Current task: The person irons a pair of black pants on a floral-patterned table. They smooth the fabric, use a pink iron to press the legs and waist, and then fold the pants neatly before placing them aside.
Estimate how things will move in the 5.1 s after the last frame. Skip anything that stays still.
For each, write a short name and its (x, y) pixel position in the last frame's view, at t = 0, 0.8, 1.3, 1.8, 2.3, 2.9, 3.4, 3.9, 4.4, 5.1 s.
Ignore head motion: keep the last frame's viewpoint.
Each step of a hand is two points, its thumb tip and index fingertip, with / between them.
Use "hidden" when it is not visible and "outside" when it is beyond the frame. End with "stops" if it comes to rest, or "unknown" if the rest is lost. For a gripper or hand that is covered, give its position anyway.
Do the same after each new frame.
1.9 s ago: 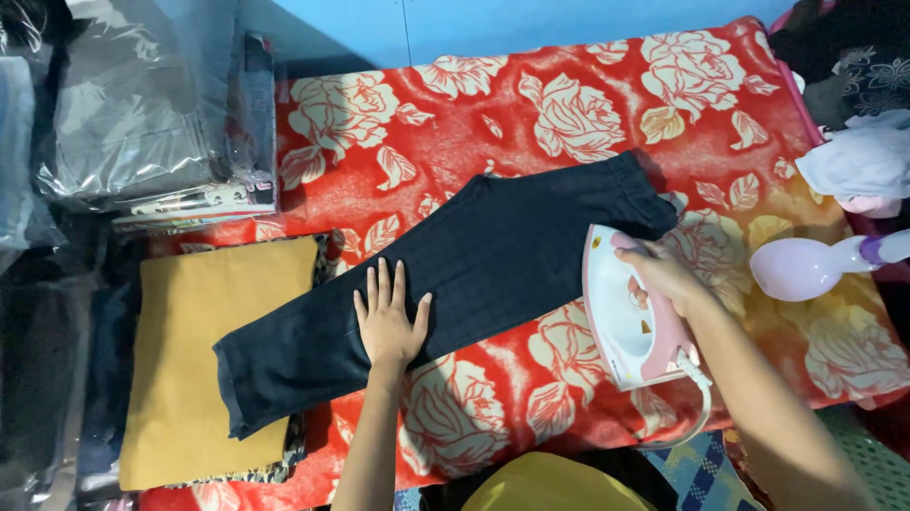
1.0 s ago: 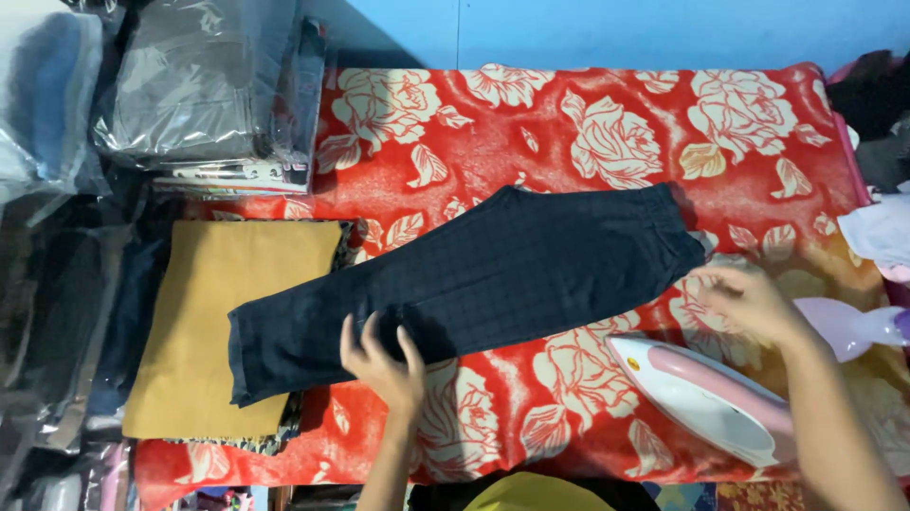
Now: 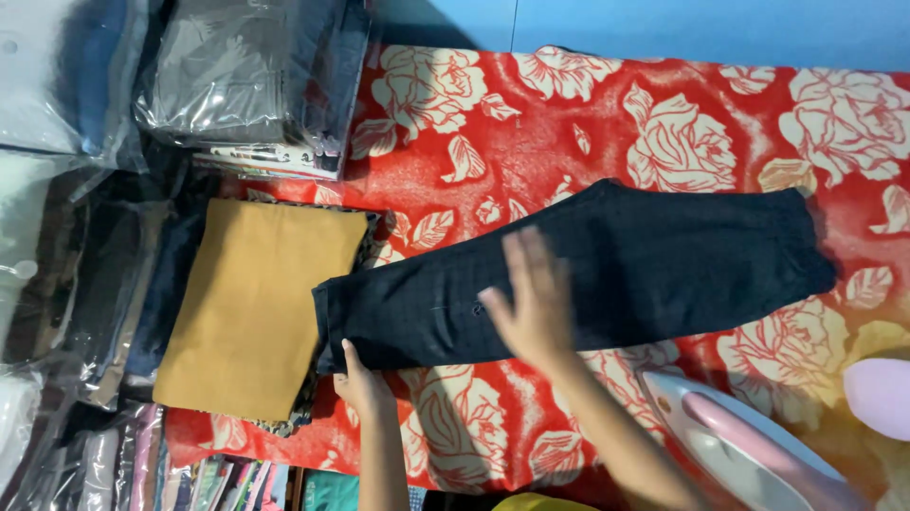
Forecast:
black pants: (583, 274) (648, 264) (647, 266) (636, 263) (631, 262) (584, 286) (567, 287) (569, 293) (568, 294) (576, 287)
left hand: (344, 342)/(344, 338) (574, 276)/(581, 233) (523, 243)/(506, 234) (491, 240)/(484, 238) (488, 241)/(476, 238) (438, 259)/(432, 248) (516, 238)/(512, 213) (535, 245)/(531, 236) (527, 233)/(518, 221) (578, 261)/(558, 222)
right hand: (495, 293)/(518, 242) (525, 321)/(534, 323) (513, 334)/(523, 331) (499, 335)/(518, 357) (491, 340)/(507, 367) (446, 367)/(456, 395) (557, 250)/(552, 229) (554, 241)/(547, 227) (547, 232)/(551, 218) (720, 262)/(727, 277)

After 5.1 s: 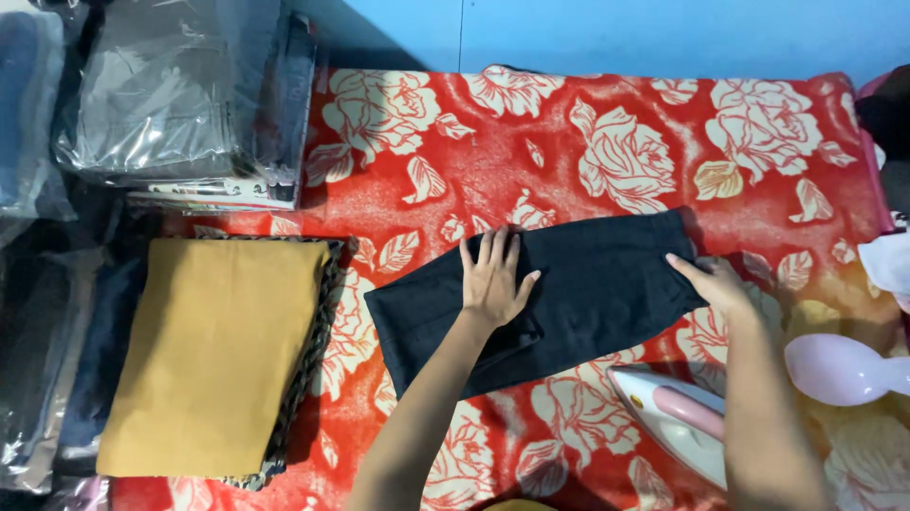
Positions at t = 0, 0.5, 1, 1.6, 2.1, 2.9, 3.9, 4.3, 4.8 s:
black pants: (540, 298) (481, 315) (454, 325) (463, 317) (486, 314) stops
pink and white iron: (690, 422) (690, 422) (690, 422) (690, 422) (690, 422) (690, 422) (599, 380) (546, 337) (630, 355)
left hand: (539, 273)/(515, 236) (508, 184)/(527, 225) (405, 301)/(376, 300) (391, 325)/(381, 337) (420, 310)/(402, 322) (467, 313)/(442, 267) (427, 303)/(431, 270) stops
right hand: (670, 258)/(677, 270) (520, 316)/(538, 281) (464, 298)/(470, 292) (482, 230)/(504, 230) (527, 225)/(554, 223) (511, 305)/(524, 264) (566, 327)/(608, 324) (490, 294)/(533, 291) (585, 287)/(623, 297)

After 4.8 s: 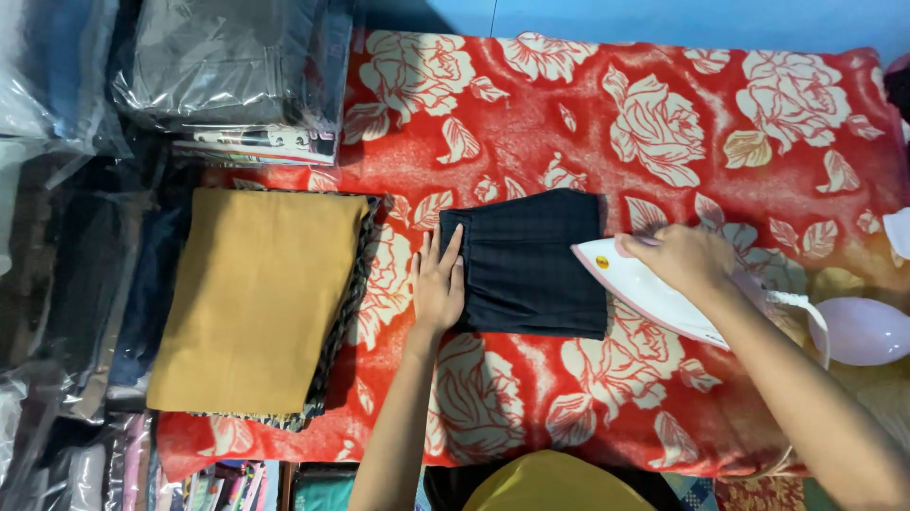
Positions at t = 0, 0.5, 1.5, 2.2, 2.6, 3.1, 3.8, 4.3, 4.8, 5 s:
black pants: (526, 265) (526, 265) (526, 265) (526, 265) (526, 265) (526, 265) (529, 254) (546, 254) (615, 198) (578, 234)
pink and white iron: (668, 288) (562, 231) (636, 278) (664, 334) (528, 275) (571, 254) (668, 311) (693, 371) stops
left hand: (458, 263)/(464, 229) (458, 265)/(461, 230) (458, 262)/(460, 227) (453, 264)/(457, 229) (455, 264)/(457, 228) (456, 263)/(457, 227) (453, 250)/(435, 231) (487, 218)/(462, 221) (620, 267)/(622, 254) (560, 353)/(556, 309)
right hand: (617, 240)/(651, 252) (502, 204)/(544, 208) (605, 218)/(641, 238) (617, 277)/(657, 295) (498, 212)/(501, 186) (537, 198)/(538, 186) (658, 249)/(662, 231) (694, 319)/(698, 293) stops

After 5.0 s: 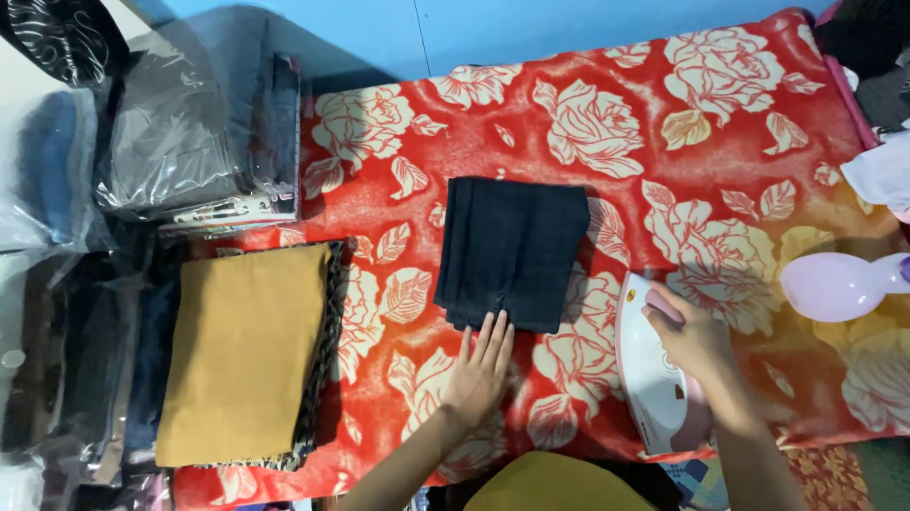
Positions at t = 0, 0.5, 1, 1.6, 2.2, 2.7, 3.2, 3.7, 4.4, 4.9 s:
black pants: (512, 253) (505, 256) (507, 255) (509, 279) (509, 278) (506, 280) (505, 276) (501, 282) (472, 301) (480, 293)
pink and white iron: (663, 369) (699, 331) stops
left hand: (520, 370)/(510, 327) (452, 320)/(464, 330) (483, 297)/(450, 310) (433, 309)/(426, 309) (436, 316)/(429, 318) (431, 313)/(427, 316) (423, 309)/(424, 312) (468, 325)/(447, 346) (426, 323)/(413, 327) (431, 290)/(410, 285)
right hand: (649, 314)/(656, 285) (676, 283)/(692, 254) (507, 305)/(535, 311) (555, 341)/(560, 330) (548, 361)/(547, 351) (557, 363)/(557, 357) (566, 355)/(564, 358) (541, 340)/(554, 355) (526, 256)/(548, 252) (528, 286)/(534, 248)

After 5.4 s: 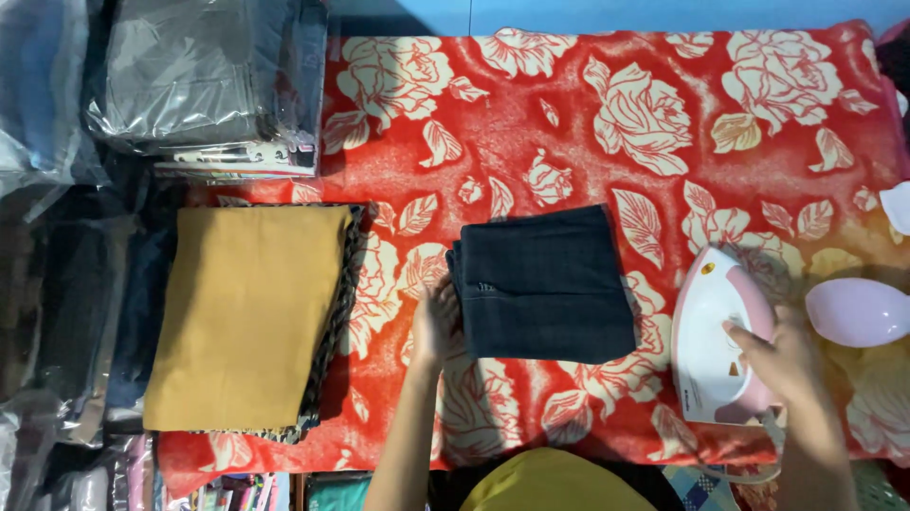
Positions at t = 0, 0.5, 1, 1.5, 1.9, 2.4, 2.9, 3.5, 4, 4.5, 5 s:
pink and white iron: (725, 341) (502, 284) (504, 280) (566, 307) (569, 304) (615, 303) (654, 292) (625, 265) (686, 318) (620, 350) (528, 322)
left hand: (420, 286)/(450, 276) (417, 284)/(453, 279) (448, 279)/(455, 276) (496, 288)/(486, 249) (501, 289)/(488, 249) (503, 287)/(488, 246) (506, 288)/(489, 243) (506, 290)/(488, 244) (489, 283)/(492, 252) (483, 283)/(484, 253) (461, 302)/(454, 274)
right hand: (728, 324)/(757, 317) (495, 254)/(495, 215) (497, 255)/(497, 214) (557, 282)/(558, 241) (557, 279)/(562, 242) (614, 271)/(620, 231) (658, 251)/(666, 217) (627, 235)/(633, 200) (682, 303)/(691, 261) (628, 354)/(609, 311) (533, 321)/(517, 273)

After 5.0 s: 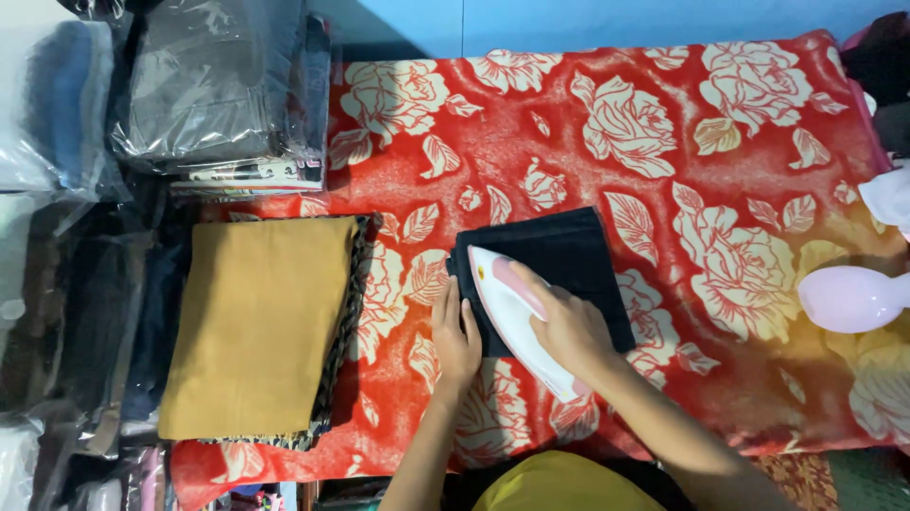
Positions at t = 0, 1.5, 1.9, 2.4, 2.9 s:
black pants: (547, 280) (546, 284) (521, 295) (169, 331) (203, 315)
pink and white iron: (530, 322) (722, 307) (722, 307) hidden hidden
left hand: (464, 304)/(456, 277) (493, 282)/(458, 284) (475, 297)/(436, 285) (233, 382)/(220, 411) (243, 365)/(223, 389)
right hand: (534, 317)/(516, 272) (644, 292)/(660, 256) (563, 250)/(591, 247) (231, 226)/(229, 205) (281, 220)/(297, 217)

